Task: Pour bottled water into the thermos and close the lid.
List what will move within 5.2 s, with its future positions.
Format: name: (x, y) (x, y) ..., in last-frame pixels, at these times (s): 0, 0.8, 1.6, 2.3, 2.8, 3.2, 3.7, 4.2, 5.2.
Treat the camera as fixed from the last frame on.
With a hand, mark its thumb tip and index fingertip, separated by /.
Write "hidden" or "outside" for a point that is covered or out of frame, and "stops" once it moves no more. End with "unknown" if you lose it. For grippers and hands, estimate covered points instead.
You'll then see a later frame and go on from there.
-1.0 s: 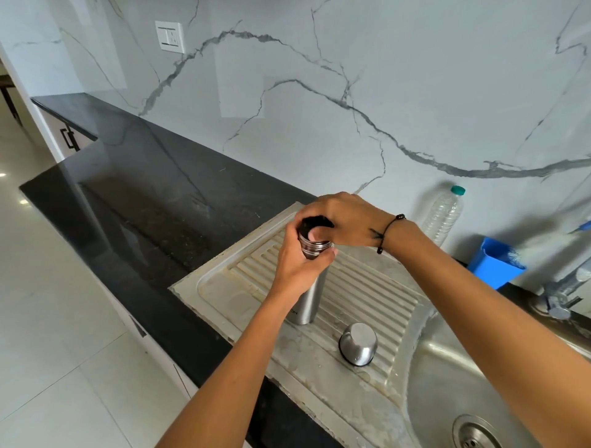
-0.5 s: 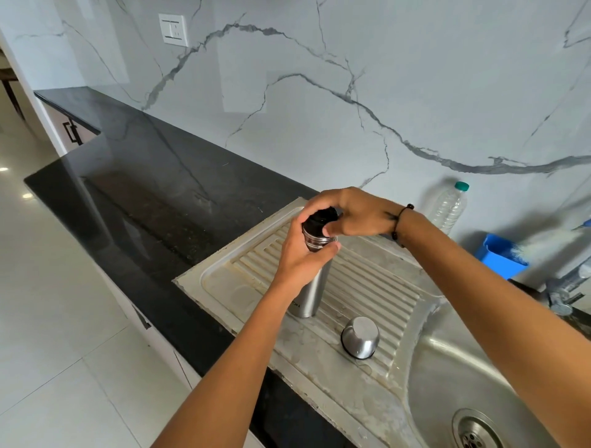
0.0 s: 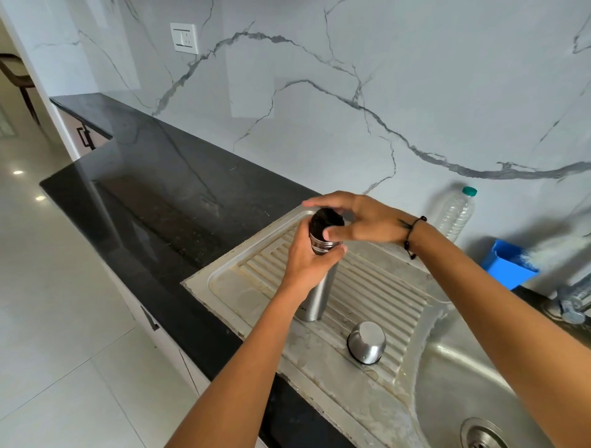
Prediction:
stainless steel thermos body: (317, 281) (318, 280) (320, 285) (320, 284) (318, 284) (318, 283) (320, 283) (319, 284) (333, 285)
steel thermos cup lid: (367, 343) (367, 343) (367, 343) (370, 224) (326, 235) (326, 235) (327, 238) (328, 235) (341, 233)
left hand: (346, 246)/(326, 216) (346, 251)/(331, 224) (352, 254)/(315, 224) (343, 263)/(312, 218) (343, 261)/(318, 223) (344, 261)/(311, 224) (344, 263)/(314, 225) (346, 260)/(318, 229) (360, 266)/(336, 237)
right hand: (322, 233)/(302, 211) (308, 234)/(310, 215) (344, 259)/(360, 252) (359, 234)/(367, 199) (386, 225)/(382, 218) (308, 206)/(349, 228) (318, 232)/(310, 222) (312, 229)/(314, 211) (368, 217)/(358, 215)

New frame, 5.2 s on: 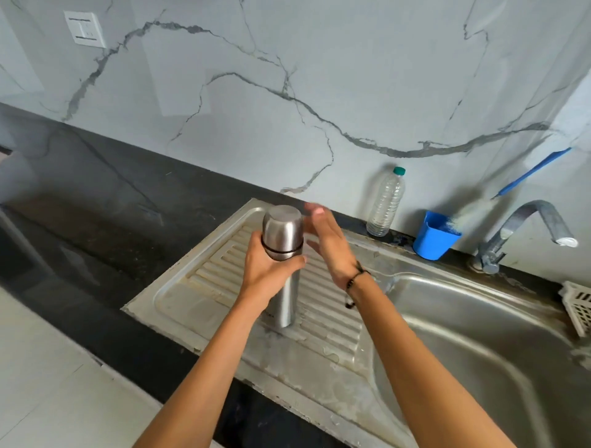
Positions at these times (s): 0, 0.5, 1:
stainless steel thermos body: (283, 283) (339, 219) (339, 214)
steel thermos cup lid: (283, 230) (353, 172) (349, 173)
left hand: (306, 259)/(280, 233) (363, 205)/(349, 179) (355, 202)/(346, 180)
right hand: (306, 210)/(297, 209) (334, 223)/(350, 200) (334, 216)/(350, 200)

